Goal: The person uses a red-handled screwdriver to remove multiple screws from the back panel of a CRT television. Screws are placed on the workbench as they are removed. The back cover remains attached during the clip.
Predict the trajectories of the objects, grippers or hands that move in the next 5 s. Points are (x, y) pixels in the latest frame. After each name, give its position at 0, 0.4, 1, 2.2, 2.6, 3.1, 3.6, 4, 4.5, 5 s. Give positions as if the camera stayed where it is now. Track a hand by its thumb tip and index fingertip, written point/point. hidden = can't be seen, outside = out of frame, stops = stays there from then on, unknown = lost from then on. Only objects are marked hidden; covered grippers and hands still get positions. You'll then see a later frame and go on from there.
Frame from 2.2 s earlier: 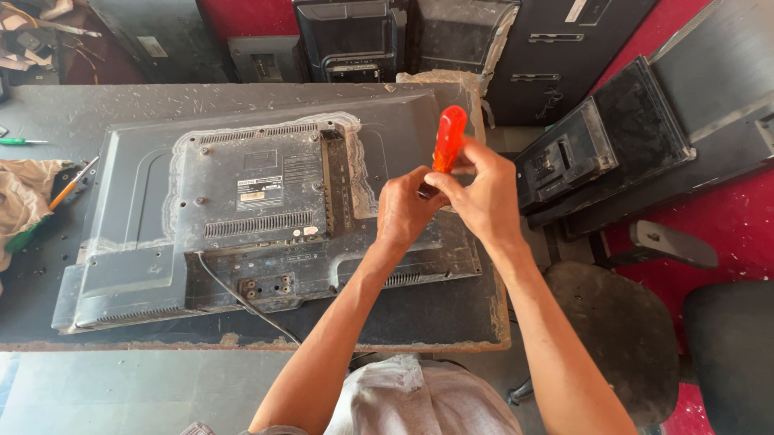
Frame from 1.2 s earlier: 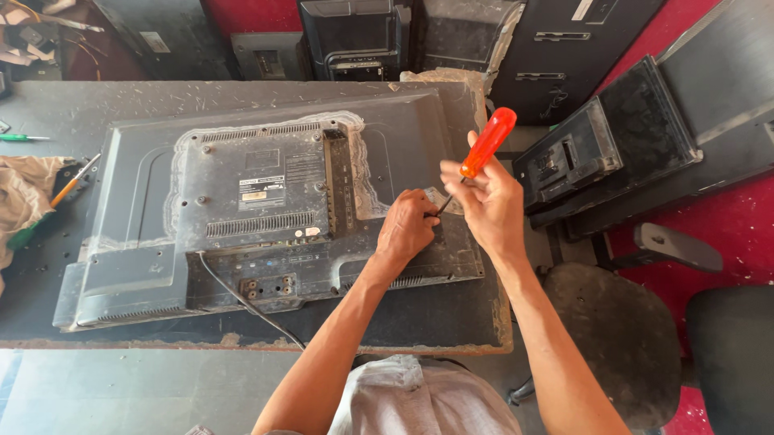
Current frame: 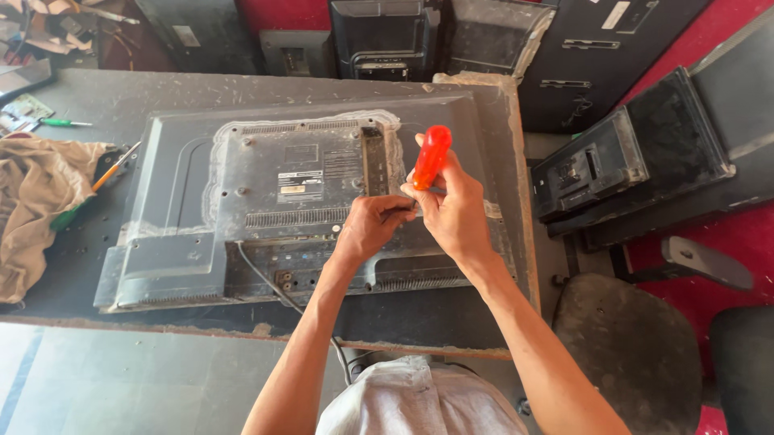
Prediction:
red-handled screwdriver: (426, 173) (420, 170) (429, 156) (398, 161) (413, 152) (436, 170) (437, 189) (457, 199) (527, 198) (527, 215)
left hand: (411, 214)/(413, 202) (409, 211)/(410, 203) (409, 210)/(410, 203) (414, 195)/(416, 185) (419, 199)/(414, 188) (408, 226)/(407, 217) (404, 232)/(410, 218) (400, 249)/(409, 219) (417, 235)/(425, 222) (354, 244)/(339, 243)
right hand: (409, 184)/(423, 137) (403, 184)/(418, 135) (410, 148)/(414, 127) (382, 150)/(377, 99) (388, 165)/(409, 94) (416, 191)/(424, 164) (418, 199)/(429, 168) (430, 205)/(447, 156) (486, 199)/(513, 151) (490, 213)/(516, 169)

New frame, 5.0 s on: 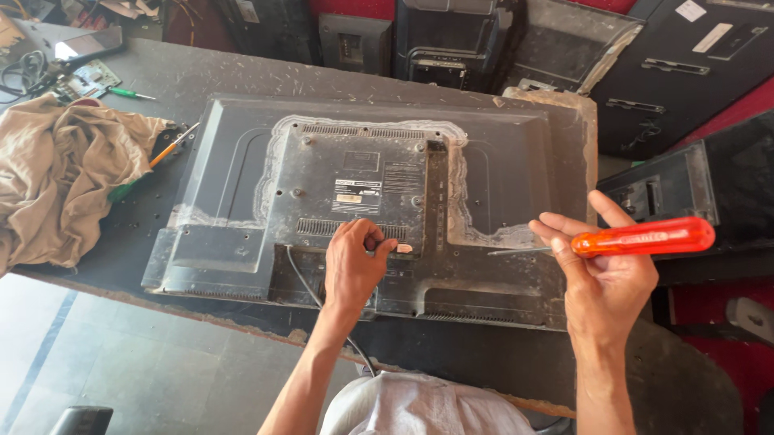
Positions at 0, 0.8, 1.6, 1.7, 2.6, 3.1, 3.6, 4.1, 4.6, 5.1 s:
red-handled screwdriver: (599, 244) (570, 254) (534, 238) (531, 238) (474, 202) (460, 204) (451, 199) (454, 192) (455, 179) (461, 184)
left hand: (397, 242)/(382, 239) (417, 244)/(395, 242) (421, 257)/(419, 247) (421, 258)/(421, 250) (431, 249)/(438, 234) (430, 245)/(436, 238) (440, 236)/(447, 224) (446, 229)/(450, 224) (452, 231)/(449, 220) (449, 233)/(452, 216)
right hand: (556, 235)/(594, 192) (526, 249)/(566, 203) (501, 239)/(558, 185) (497, 239)/(554, 184) (445, 214)/(526, 159) (430, 219)/(506, 168) (440, 207)/(454, 164) (423, 199)/(440, 129) (426, 196)/(467, 108) (428, 207)/(451, 145)

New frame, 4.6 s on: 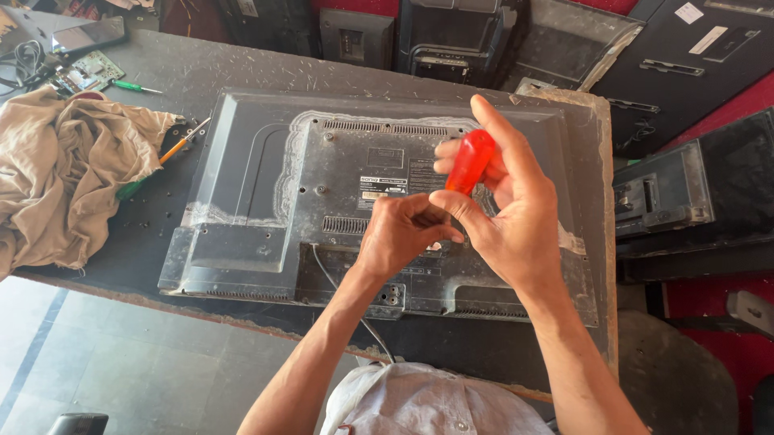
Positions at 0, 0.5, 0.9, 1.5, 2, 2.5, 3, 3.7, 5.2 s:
red-handled screwdriver: (462, 179) (466, 184) (456, 188) (457, 202) (466, 200) (501, 207) (694, 197) (373, 182) (358, 182)
left hand: (453, 231)/(449, 221) (450, 233)/(453, 216) (441, 241)/(435, 223) (429, 252)/(436, 233) (430, 253)/(437, 232) (433, 248)/(437, 227) (499, 219)/(514, 211) (369, 229)/(375, 215) (358, 226)/(363, 214)
right hand: (432, 197)/(476, 105) (431, 207)/(455, 143) (430, 216)/(438, 180) (437, 226)/(439, 205) (446, 224)/(445, 203) (471, 221)/(469, 197) (621, 198)/(679, 159) (363, 205)/(401, 123) (333, 204)/(363, 139)

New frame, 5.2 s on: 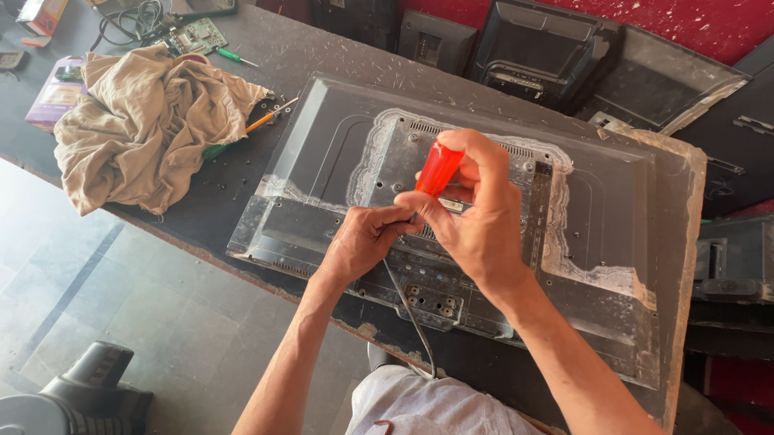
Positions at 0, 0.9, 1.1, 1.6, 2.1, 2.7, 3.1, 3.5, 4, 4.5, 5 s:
red-handled screwdriver: (432, 181) (428, 179) (427, 178) (426, 177) (420, 184) (424, 197) (434, 197) (433, 208) (496, 200) (627, 219) outside
left hand: (409, 225)/(416, 214) (421, 225)/(424, 213) (421, 223)/(423, 213) (420, 227)/(419, 219) (409, 243)/(411, 215) (405, 248)/(404, 230) (405, 246)/(404, 232) (403, 245)/(402, 234) (397, 242)/(411, 220) (403, 242)/(428, 223) (551, 244)/(567, 244)
right hand: (401, 198)/(448, 139) (411, 208)/(425, 114) (407, 195)/(422, 105) (402, 205)/(432, 113) (405, 208)/(407, 178) (409, 217)/(407, 184) (415, 216)/(419, 176) (412, 223)/(410, 191) (460, 213)/(455, 179) (565, 215)/(609, 161) outside

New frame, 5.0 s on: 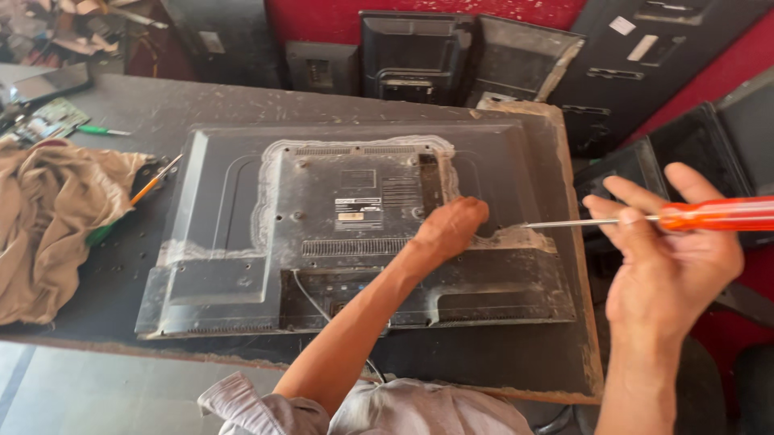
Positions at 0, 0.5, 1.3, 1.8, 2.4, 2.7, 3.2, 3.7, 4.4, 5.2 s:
red-handled screwdriver: (677, 217) (423, 210) (352, 207) (354, 207) (351, 207) (335, 216) (340, 205) (334, 208) (347, 204) (369, 209)
left hand: (467, 223)/(479, 218) (367, 251)/(383, 236) (353, 242)/(357, 228) (352, 242)/(358, 231) (358, 241)/(366, 229) (359, 243)/(367, 231) (361, 241)/(363, 231) (363, 243)/(359, 232) (368, 245)/(356, 230) (356, 265)/(346, 245)
right hand: (626, 208)/(671, 171) (391, 223)/(416, 170) (341, 221)/(347, 152) (328, 219)/(352, 160) (335, 224)/(329, 176) (325, 231)/(312, 177) (332, 213)/(326, 148) (328, 218)/(335, 143) (333, 235)/(335, 187) (353, 232)/(355, 184)

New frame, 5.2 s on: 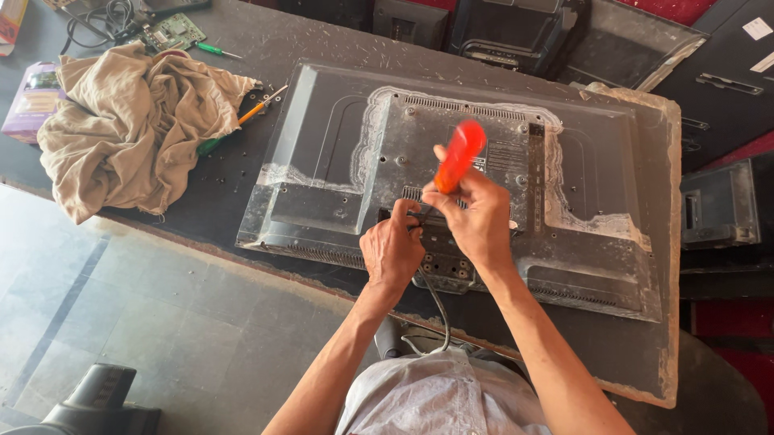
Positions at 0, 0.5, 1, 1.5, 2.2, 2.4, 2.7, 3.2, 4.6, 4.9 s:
red-handled screwdriver: (451, 174) (460, 187) (478, 188) (472, 185) (470, 170) (462, 181) (459, 175) (460, 170) (472, 168) (466, 159)
left hand: (418, 230)/(413, 208) (418, 230)/(412, 207) (410, 223)/(410, 210) (407, 202)/(417, 200) (443, 221)/(444, 212) (445, 223)/(447, 213) (444, 213)/(453, 207) (446, 221)/(446, 208) (449, 217)/(442, 204) (450, 214)/(442, 201)
right hand: (430, 193)/(443, 146) (442, 197)/(457, 147) (459, 196)/(475, 149) (452, 194)/(466, 149) (445, 171)/(475, 124) (448, 169)/(447, 135) (433, 173)/(436, 121) (449, 171)/(461, 108) (437, 166)/(474, 87) (436, 165)/(475, 84)

